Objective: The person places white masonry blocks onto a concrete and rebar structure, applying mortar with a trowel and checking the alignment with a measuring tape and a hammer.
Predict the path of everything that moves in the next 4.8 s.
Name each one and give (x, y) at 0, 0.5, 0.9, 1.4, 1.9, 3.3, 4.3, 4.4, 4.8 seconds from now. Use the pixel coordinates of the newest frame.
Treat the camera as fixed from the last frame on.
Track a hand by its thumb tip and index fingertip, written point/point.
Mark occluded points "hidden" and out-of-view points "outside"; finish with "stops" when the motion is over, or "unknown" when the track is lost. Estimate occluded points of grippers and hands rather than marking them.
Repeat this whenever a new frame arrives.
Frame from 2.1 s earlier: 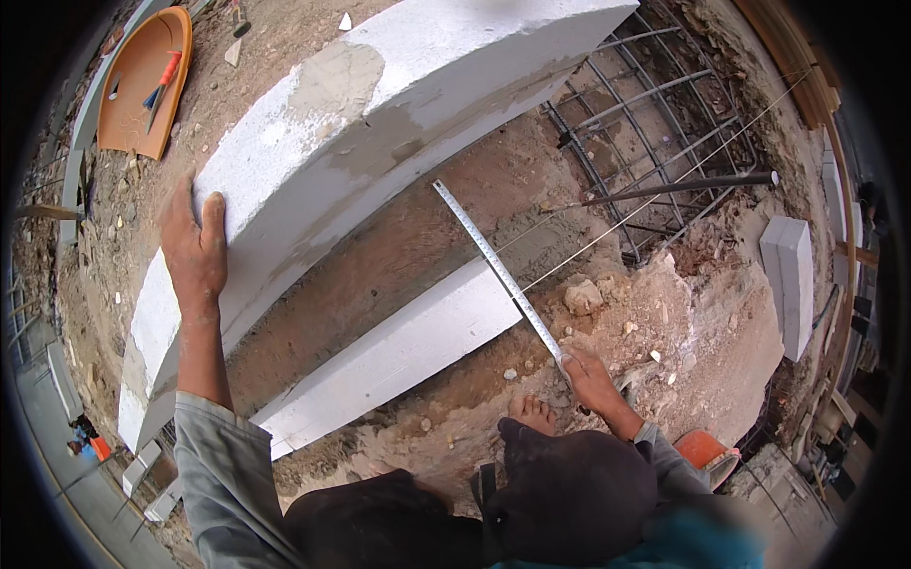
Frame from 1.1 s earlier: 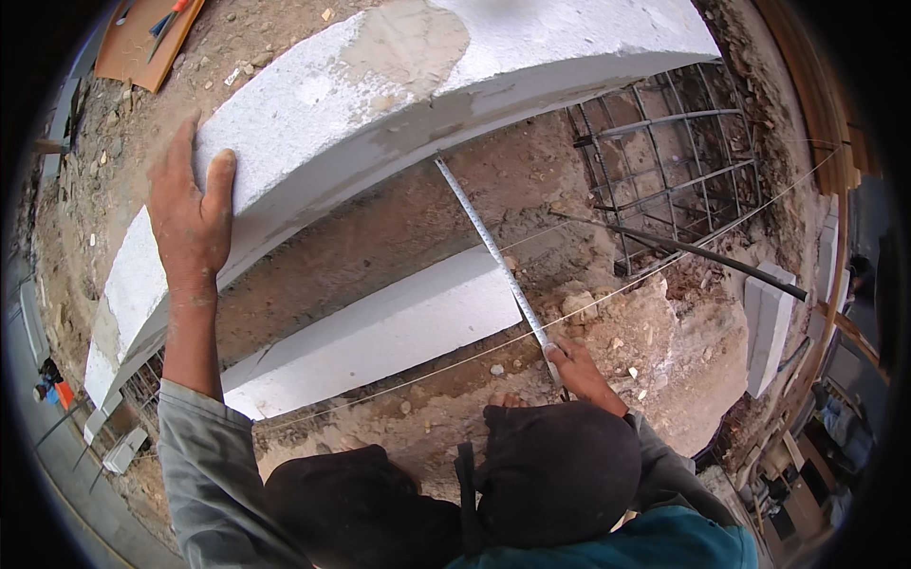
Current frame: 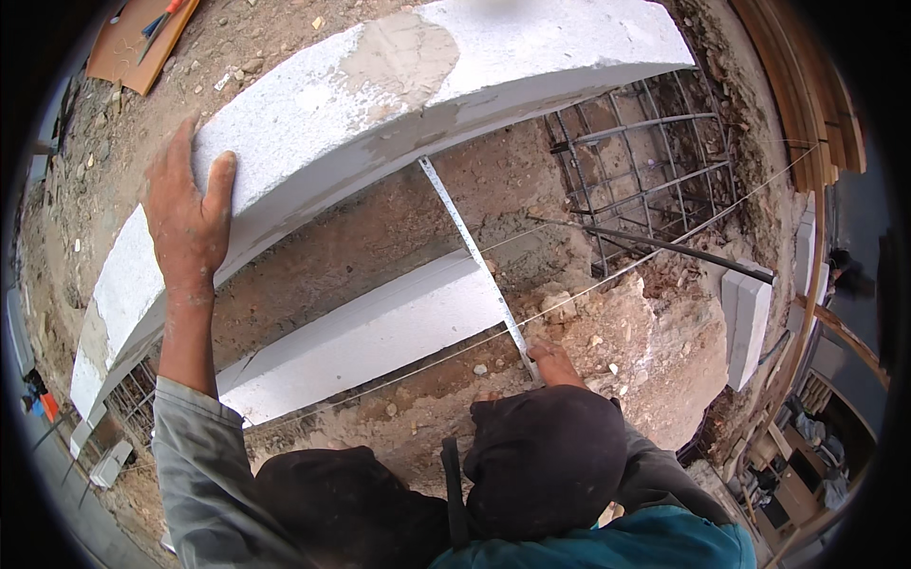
tape measure: (481, 265) (511, 276) (538, 297) (541, 309) (532, 333) (512, 483) hidden hidden hidden
left hand: (223, 154)/(187, 117) (232, 147)/(187, 115) (203, 136)/(172, 105) (206, 510)/(195, 484) (245, 409)/(231, 397) (250, 373)/(238, 353) (231, 358)/(215, 341) (236, 353)/(221, 336) (235, 340)/(222, 323)
right hand: (531, 348)/(528, 344) (552, 376)/(548, 370) (548, 369)/(544, 365) (549, 355)/(549, 345) (550, 354)/(556, 339) (540, 480)/(544, 476) (624, 498)/(625, 507) (625, 497)/(629, 504) (624, 509)/(623, 512)

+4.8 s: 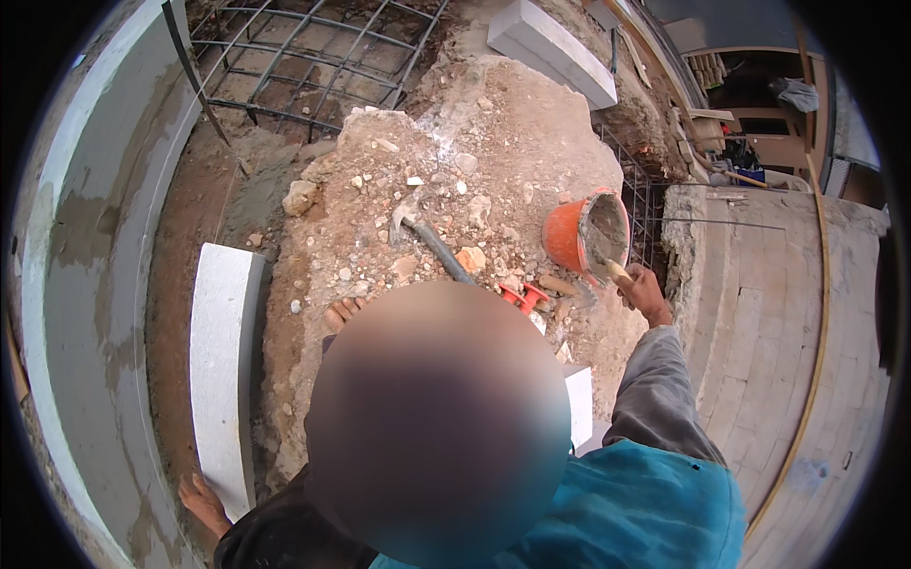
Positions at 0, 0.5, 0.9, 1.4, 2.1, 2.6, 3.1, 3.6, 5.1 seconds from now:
wooden-handled trowel: (606, 257) (613, 218) (370, 203) (218, 506) (235, 491) (227, 507) (254, 518) (221, 508) (199, 482)
left hand: (193, 475)/(179, 473) (201, 496)/(189, 496) (250, 540)/(240, 551) (349, 547)/(349, 563) (346, 540)/(348, 562) stops
right hand: (616, 275)/(620, 278) (635, 270)/(630, 266) (465, 207)/(453, 178) (229, 478)/(208, 482) (245, 477)/(232, 467) (248, 494)/(227, 489) (259, 507)/(248, 495) (241, 495)/(218, 493) (198, 461)/(189, 452)

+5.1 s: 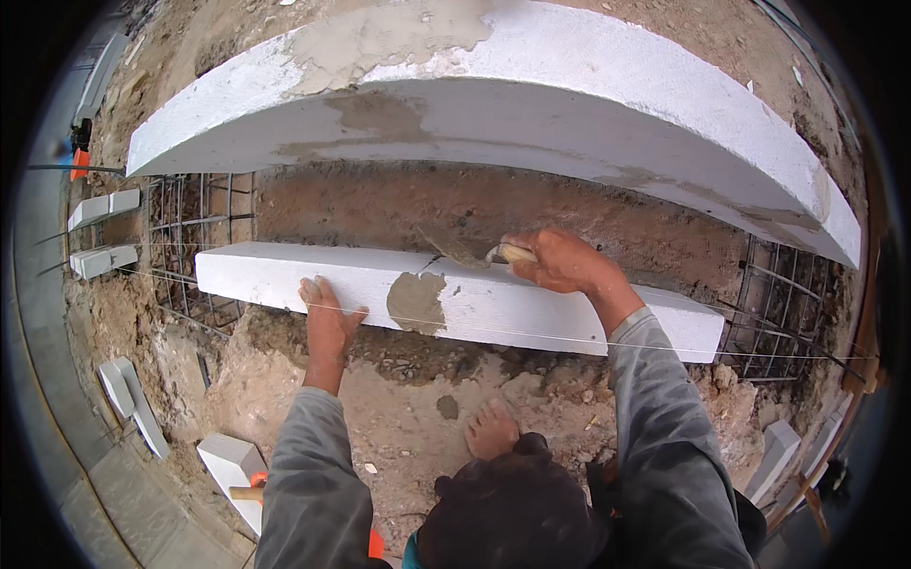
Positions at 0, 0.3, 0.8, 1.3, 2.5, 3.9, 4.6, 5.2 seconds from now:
wooden-handled trowel: (467, 252) (455, 267) (449, 263) (450, 278) (722, 522) outside (798, 370) (624, 269)
left hand: (362, 313)/(316, 279) (362, 315)/(316, 280) (365, 313)/(319, 278) (363, 311)/(316, 278) (332, 266)/(302, 246) (463, 307)/(454, 289) (379, 61)/(322, 27) (380, 58)/(284, 46)
right hand: (518, 272)/(511, 246) (511, 256)/(492, 242) (509, 240)/(500, 233) (529, 267)/(510, 251) (699, 550)/(710, 543) outside/(630, 568) (781, 400)/(791, 376) (690, 287)/(683, 271)

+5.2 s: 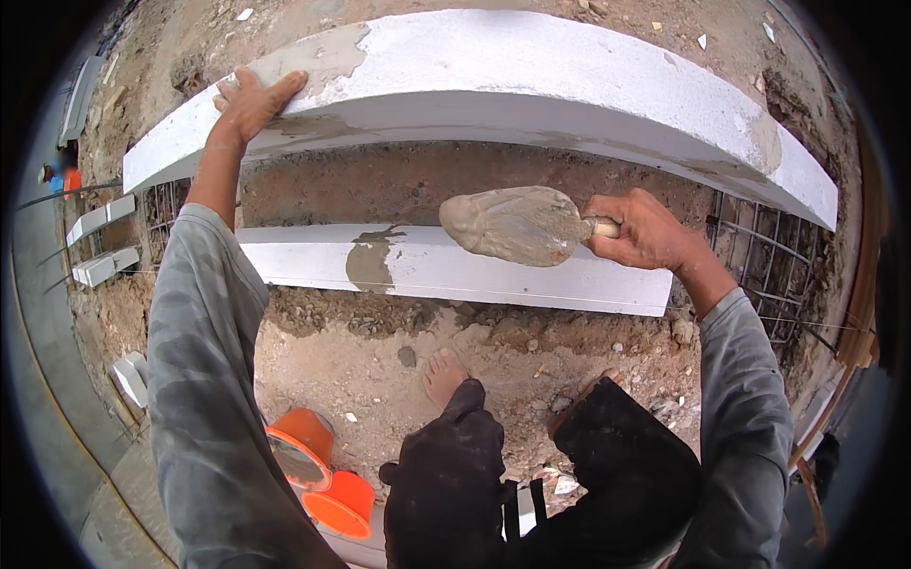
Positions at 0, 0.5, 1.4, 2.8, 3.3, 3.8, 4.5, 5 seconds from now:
wooden-handled trowel: (530, 226) (426, 210) hidden (372, 235) (386, 234) (449, 418) (621, 483) (640, 526)
left hand: (308, 75)/(237, 71) (327, 89)/(251, 72) (325, 84)/(238, 72) (319, 91)/(242, 78) (324, 91)/(246, 77) (298, 96)/(236, 83) (398, 296)/(349, 232) (382, 484)/(350, 438)
right hand: (598, 240)/(594, 225) (469, 202)/(464, 193) (449, 191)/(450, 195) (422, 212)/(406, 211) (439, 219)/(417, 212) (542, 394)/(531, 368) (613, 520)/(620, 507) (614, 553)/(613, 547)

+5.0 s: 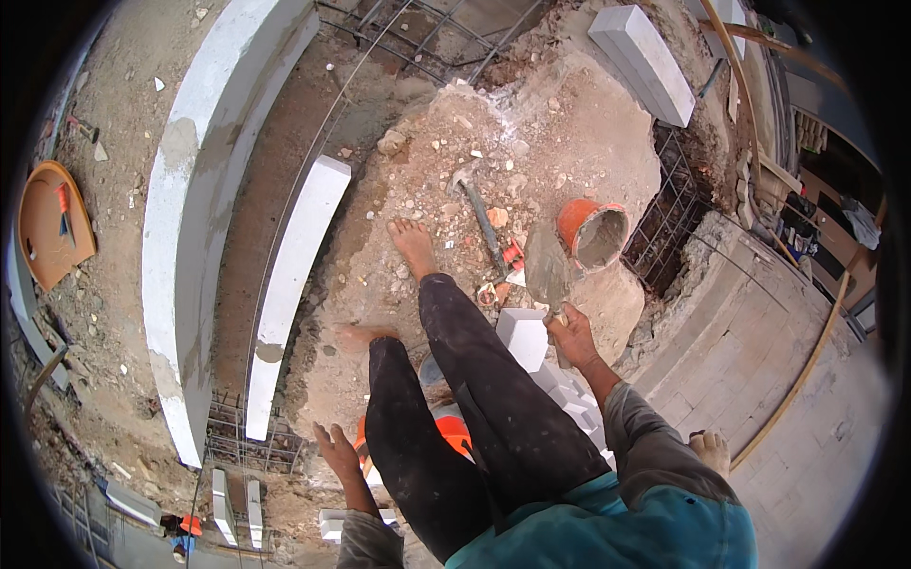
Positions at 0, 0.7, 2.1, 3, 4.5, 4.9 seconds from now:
wooden-handled trowel: (548, 276) (557, 272) (619, 160) (591, 97) (467, 413) (467, 402)
left hand: (334, 425)/(314, 421) (381, 421)/(367, 409) (353, 154)/(343, 152) (364, 149)/(355, 148) (484, 371)/(488, 368) (489, 361)/(497, 361)
right hand: (544, 319)/(545, 312) (561, 315)/(562, 299) (657, 208)/(650, 205) (658, 147)/(650, 152) (418, 386)/(408, 380) (382, 438)/(377, 424)

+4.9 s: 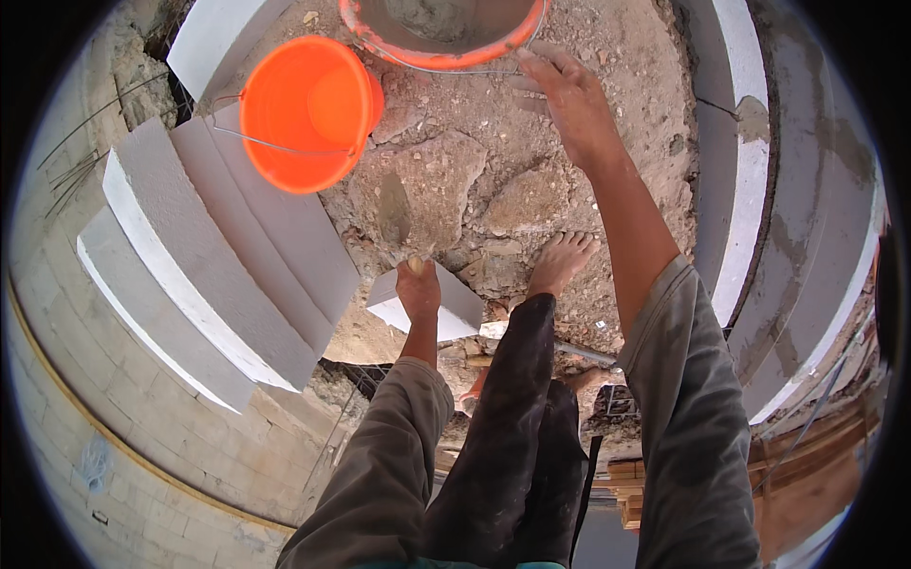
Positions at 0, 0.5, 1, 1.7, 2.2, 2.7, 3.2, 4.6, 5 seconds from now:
wooden-handled trowel: (397, 220) (444, 391) (486, 415) hidden hidden (472, 411) stops
wooden-handled trowel: outside outside outside outside (646, 272) (622, 250) (577, 277) (645, 359) (606, 230)
orange bucket of mortar: (441, 20) (505, 78) (573, 162) (653, 288) (644, 264) (634, 249) (637, 265) (577, 188) (618, 245)
left hand: (428, 262)/(414, 266) (456, 436)/(444, 430) (487, 441)/(475, 438) (614, 248)/(580, 204) (596, 380)/(610, 346) (581, 258)/(584, 247) (588, 293)/(593, 276) (555, 249)/(552, 239) (582, 294)/(582, 286)

